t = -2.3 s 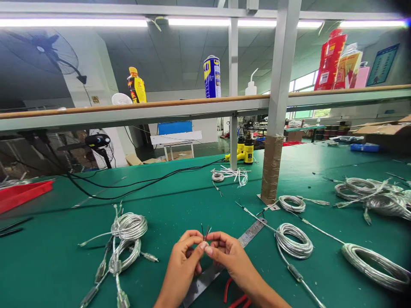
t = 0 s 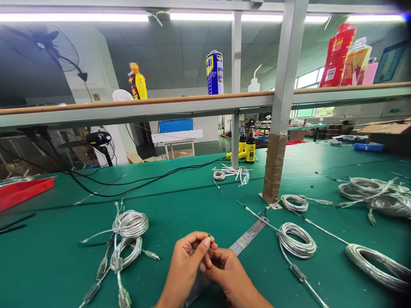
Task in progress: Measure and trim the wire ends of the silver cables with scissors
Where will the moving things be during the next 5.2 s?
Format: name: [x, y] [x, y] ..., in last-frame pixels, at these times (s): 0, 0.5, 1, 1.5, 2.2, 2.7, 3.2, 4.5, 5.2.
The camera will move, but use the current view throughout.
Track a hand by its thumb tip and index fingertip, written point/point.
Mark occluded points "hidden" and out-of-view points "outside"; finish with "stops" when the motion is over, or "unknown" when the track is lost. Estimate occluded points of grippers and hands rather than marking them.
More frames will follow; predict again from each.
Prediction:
red-handled scissors: [237, 299] [237, 299] [233, 298] [231, 251] [226, 260] [225, 262] [235, 253] [277, 302] [277, 302]
steel ruler: [236, 247] [236, 247] [236, 247] [236, 247] [236, 247] [236, 247] [236, 247] [252, 182] [280, 229]
coiled silver cable: [209, 243] [207, 242] [204, 238] [205, 238] [204, 238] [204, 238] [199, 232] [172, 282] outside
left hand: [212, 238]/[216, 243] [211, 236]/[214, 241] [204, 232]/[208, 239] [205, 233]/[208, 242] [206, 236]/[210, 245] [207, 237]/[210, 247] [197, 229]/[202, 236] [190, 221]/[193, 227] [228, 256]/[227, 270]
right hand: [200, 267]/[212, 271] [203, 281]/[201, 271] [234, 300]/[230, 306] [219, 247]/[225, 254] [211, 255]/[229, 260] [209, 253]/[231, 263] [224, 250]/[241, 263] [243, 163]/[249, 185] [244, 223]/[255, 241]

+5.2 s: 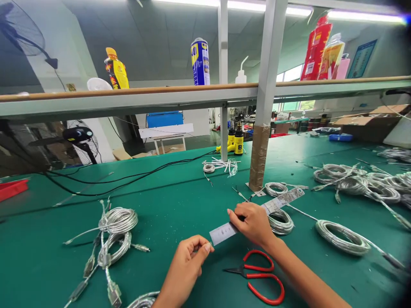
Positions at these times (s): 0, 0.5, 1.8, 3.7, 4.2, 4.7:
steel ruler: [260, 212] [259, 214] [236, 238] [228, 238] [228, 238] [229, 234]
coiled silver cable: [146, 302] [142, 306] [132, 305] [27, 260] stops
left hand: [213, 240]/[213, 252] [214, 243]/[212, 255] [133, 197]/[135, 201] [120, 244]/[133, 227] [177, 237]/[182, 226] [240, 234]/[242, 225]
right hand: [229, 209]/[239, 225] [227, 212]/[239, 226] [204, 243]/[209, 251] unknown

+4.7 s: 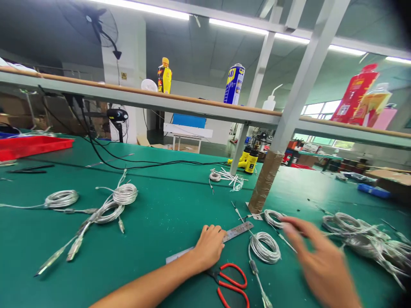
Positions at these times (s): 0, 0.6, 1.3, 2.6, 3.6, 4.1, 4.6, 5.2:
steel ruler: [215, 241] [222, 242] [220, 242] [228, 230] stops
coiled silver cable: [265, 247] [318, 284] [241, 213] [128, 257] [151, 242] stops
left hand: [225, 245]/[229, 238] [221, 246]/[235, 240] [251, 281]/[256, 262] [128, 231]/[132, 230] [207, 232]/[204, 240] [209, 229]/[213, 234] [208, 227]/[205, 231] [207, 225]/[205, 231]
right hand: [282, 231]/[282, 223] [292, 230]/[289, 228] [254, 208]/[252, 196] [185, 230]/[182, 235] [210, 222]/[206, 228] [207, 224]/[204, 227] [208, 223]/[207, 230] [207, 223]/[206, 230]

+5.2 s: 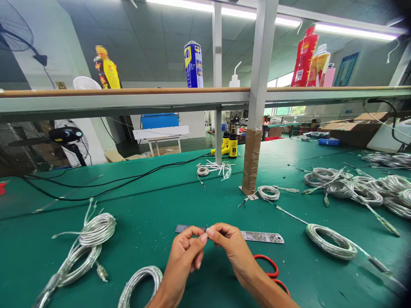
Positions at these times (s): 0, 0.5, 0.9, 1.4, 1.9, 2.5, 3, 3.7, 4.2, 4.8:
red-handled scissors: [268, 272] [268, 272] [268, 272] [258, 284] [237, 235] [219, 251] [220, 253] [221, 252] [231, 276] [231, 276]
left hand: [208, 232]/[208, 239] [210, 235]/[210, 243] [210, 234]/[211, 245] [205, 228]/[207, 235] [199, 224]/[202, 230] [198, 226]/[200, 234] [199, 227]/[201, 236] [199, 226]/[201, 235] [190, 217]/[192, 225] [192, 220]/[193, 228]
right hand: [207, 230]/[208, 238] [208, 231]/[211, 238] [212, 227]/[214, 235] [254, 270]/[248, 266] [237, 232]/[237, 237] [204, 250]/[218, 252] [205, 249]/[221, 257] [208, 243]/[223, 254] [215, 239]/[215, 238] [209, 226]/[212, 235]

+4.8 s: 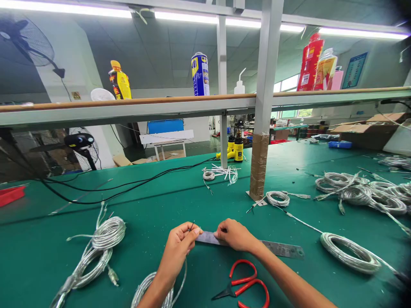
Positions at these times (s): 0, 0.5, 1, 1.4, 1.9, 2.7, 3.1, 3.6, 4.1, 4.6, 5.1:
steel ruler: [249, 245] [262, 222] [261, 222] [264, 224] [267, 220] [266, 222] [265, 222] [248, 235] stops
left hand: [201, 226]/[202, 234] [210, 236]/[211, 247] [218, 243]/[216, 255] [221, 246]/[219, 260] [221, 244]/[220, 252] [223, 250]/[221, 260] [222, 254]/[220, 265] [212, 237]/[214, 246] [215, 240]/[215, 250] [208, 233]/[210, 240] [210, 232]/[214, 241]
right hand: [217, 232]/[221, 241] [238, 209]/[252, 227] [239, 211]/[254, 229] [240, 212]/[256, 228] [243, 209]/[257, 225] [243, 211]/[259, 226] [242, 213]/[258, 227] [224, 228]/[227, 235] [212, 233]/[212, 233] [204, 248]/[201, 251] [205, 259]/[219, 258]

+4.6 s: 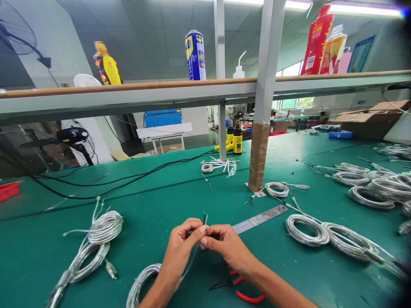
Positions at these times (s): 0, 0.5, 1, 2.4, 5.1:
red-handled scissors: [243, 283] [243, 283] [243, 283] [221, 243] [223, 264]
coiled silver cable: [146, 286] [148, 287] [149, 286] [151, 286] [89, 223]
left hand: [206, 226]/[208, 233] [208, 225]/[212, 233] [202, 221]/[207, 226] [197, 220]/[202, 229] unknown
right hand: [201, 241]/[198, 244] [202, 252]/[216, 251] [210, 267]/[208, 258] [205, 237]/[222, 243] unknown

